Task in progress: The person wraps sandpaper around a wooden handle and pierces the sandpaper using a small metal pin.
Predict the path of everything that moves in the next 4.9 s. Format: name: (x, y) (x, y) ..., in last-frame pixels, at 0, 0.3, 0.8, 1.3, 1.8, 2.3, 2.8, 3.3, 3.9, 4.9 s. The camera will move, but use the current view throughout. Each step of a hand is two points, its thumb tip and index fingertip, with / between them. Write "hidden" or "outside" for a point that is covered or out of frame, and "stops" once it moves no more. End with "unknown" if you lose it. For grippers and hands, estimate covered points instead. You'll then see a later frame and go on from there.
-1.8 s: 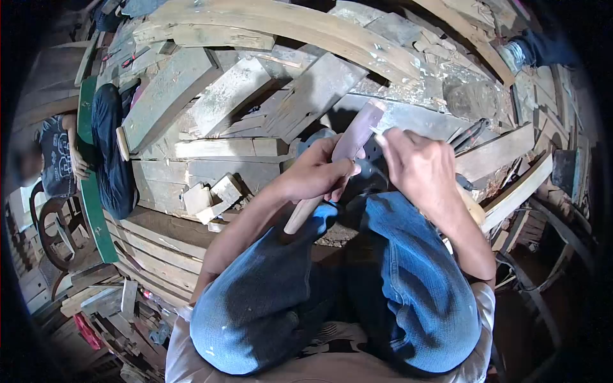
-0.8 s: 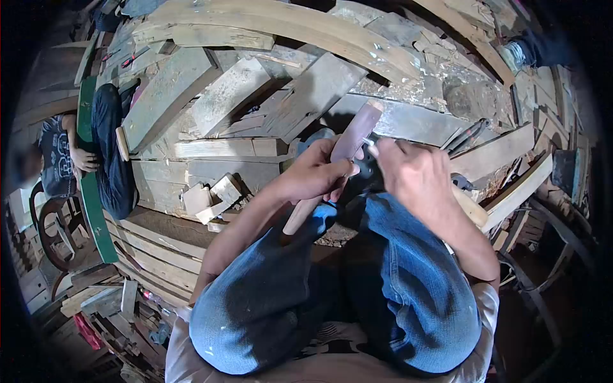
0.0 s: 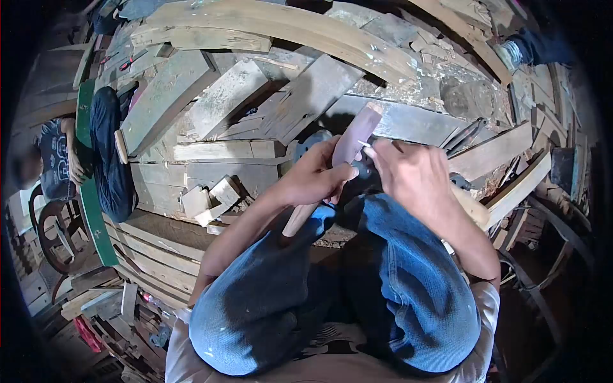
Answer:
wooden handle wrapped in sandpaper: (344, 153) (344, 153) (345, 153) (349, 153) stops
small metal pin tool: (366, 146) (373, 131) (366, 141) (365, 142) (370, 135) (380, 118) (387, 119) (372, 131) (383, 115) (368, 137)
left hand: (357, 166)/(359, 154) (356, 166)/(356, 151) (352, 165)/(349, 150) (354, 170)/(347, 153) (353, 171)/(336, 150) (353, 174)/(343, 142) (352, 173)/(342, 140) (348, 173)/(338, 142) (347, 172)/(338, 138) (349, 170)/(340, 137)
right hand: (390, 146)/(392, 145) (394, 141)/(397, 140) (377, 151)/(384, 149) (373, 148)/(386, 149) (377, 139)/(390, 141) (383, 124)/(392, 128) (390, 130)/(400, 135) (375, 136)/(384, 138) (388, 122)/(396, 127) (374, 142)/(384, 149)

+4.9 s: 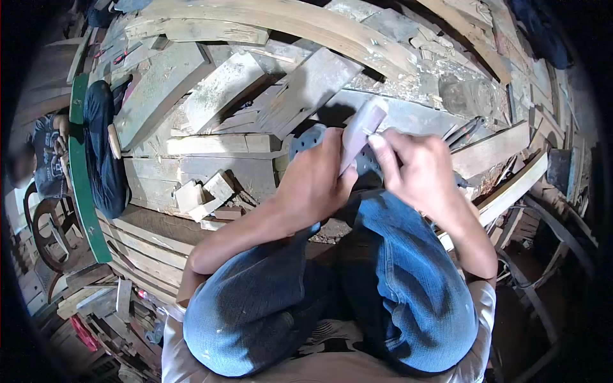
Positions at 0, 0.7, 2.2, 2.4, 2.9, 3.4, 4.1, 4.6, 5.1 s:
small metal pin tool: (369, 133) (375, 124) (364, 140) (370, 127) (370, 132) (364, 143) (370, 138) (361, 151) (358, 151)
left hand: (348, 166)/(339, 132) (353, 170)/(340, 145) (353, 170)/(341, 147) (348, 162)/(341, 126) (354, 172)/(344, 143) (355, 172)/(345, 145) (355, 171)/(343, 144) (354, 172)/(345, 138) (353, 171)/(342, 136)
right hand: (375, 138)/(385, 145) (375, 131)/(385, 140) (368, 142)/(379, 149) (374, 133)/(386, 143) (376, 137)/(387, 142) (371, 148)/(382, 157) (376, 142)/(386, 151) (368, 156)/(381, 164) (369, 152)/(382, 160)

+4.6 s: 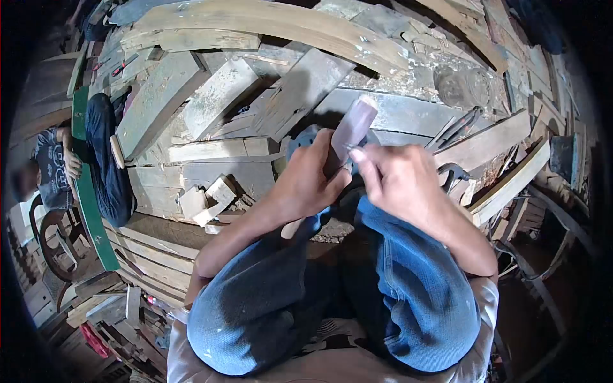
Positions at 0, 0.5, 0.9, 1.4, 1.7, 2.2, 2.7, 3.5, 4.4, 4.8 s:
wooden handle wrapped in sandpaper: (341, 147) (341, 147) (337, 147) (337, 147) (341, 146) (329, 148) (298, 144) (316, 148) (310, 149) (310, 147)
small metal pin tool: (351, 148) (348, 149) (365, 122) (357, 134) (382, 116) (371, 141) (364, 159) (369, 169) stops
left hand: (346, 170)/(336, 136) (345, 169)/(333, 134) (343, 166)/(328, 132) (342, 165)/(330, 136) (348, 168)/(338, 136) (346, 165)/(330, 139) (337, 150)/(316, 126) (355, 174)/(338, 124) (350, 173)/(332, 121) (350, 170)/(332, 119)
right hand: (357, 153)/(372, 160) (358, 149)/(373, 157) (369, 129)/(380, 134) (360, 141)/(373, 150) (388, 121)/(396, 134) (373, 147)/(381, 151) (365, 164)/(373, 160) (367, 176)/(376, 164) (366, 176)/(371, 158) (367, 176)/(371, 157)

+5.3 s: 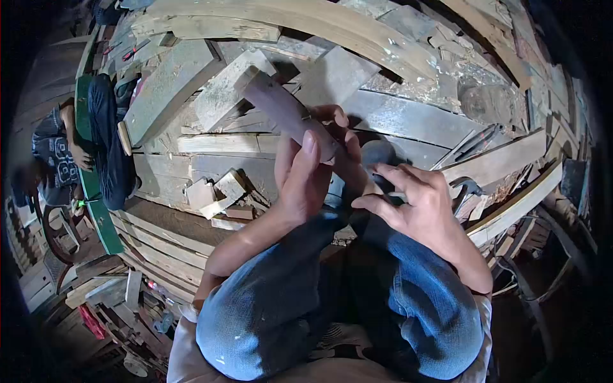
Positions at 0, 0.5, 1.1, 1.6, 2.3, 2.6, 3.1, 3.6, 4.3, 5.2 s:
wooden handle wrapped in sandpaper: (321, 141) (389, 184) (388, 183) (367, 147) (375, 158) (370, 150) (369, 150) (375, 156) stops
small metal pin tool: (395, 195) (447, 178) (455, 164) (382, 187) (369, 182) (375, 171) (382, 159) (361, 197) (362, 190) (363, 185)
left hand: (303, 128)/(333, 109) (254, 92)/(378, 133) (379, 159)/(390, 186) (352, 124)/(377, 153) (361, 140)/(378, 164) (356, 133)/(369, 162) (356, 135)/(369, 164) (360, 134)/(373, 164) (356, 134)/(367, 162) (356, 138)/(368, 164)
right hand: (364, 197)/(376, 167) (446, 182)/(440, 162) (439, 167)/(440, 131) (378, 195)/(389, 187) (374, 191)/(390, 191) (381, 176)/(395, 183) (388, 166)/(397, 171) (374, 196)/(389, 198) (374, 192)/(391, 198) (371, 191)/(387, 192)

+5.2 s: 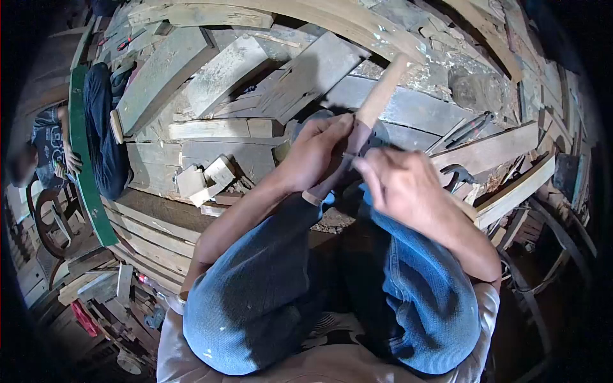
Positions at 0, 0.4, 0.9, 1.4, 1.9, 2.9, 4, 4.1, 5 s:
wooden handle wrapped in sandpaper: (360, 130) (360, 132) (354, 125) (354, 126) (356, 130) (355, 125) (352, 116) (351, 118) (346, 117)
small metal pin tool: (351, 156) (350, 161) (364, 137) (357, 140) (341, 168) (364, 129) (388, 150) (385, 150) (372, 144)
left hand: (345, 112)/(356, 138) (346, 112)/(358, 139) (340, 107)/(355, 135) (340, 112)/(351, 140) (344, 112)/(358, 136) (343, 114)/(352, 144) (366, 137)/(373, 102) (368, 142)/(374, 114) (360, 133)/(364, 129)
right hand: (360, 162)/(376, 165) (362, 161)/(377, 165) (370, 144)/(383, 150) (363, 150)/(377, 156) (351, 170)/(365, 175) (376, 136)/(382, 141) (388, 153)/(396, 157) (384, 154)/(393, 155) (371, 147)/(382, 145)

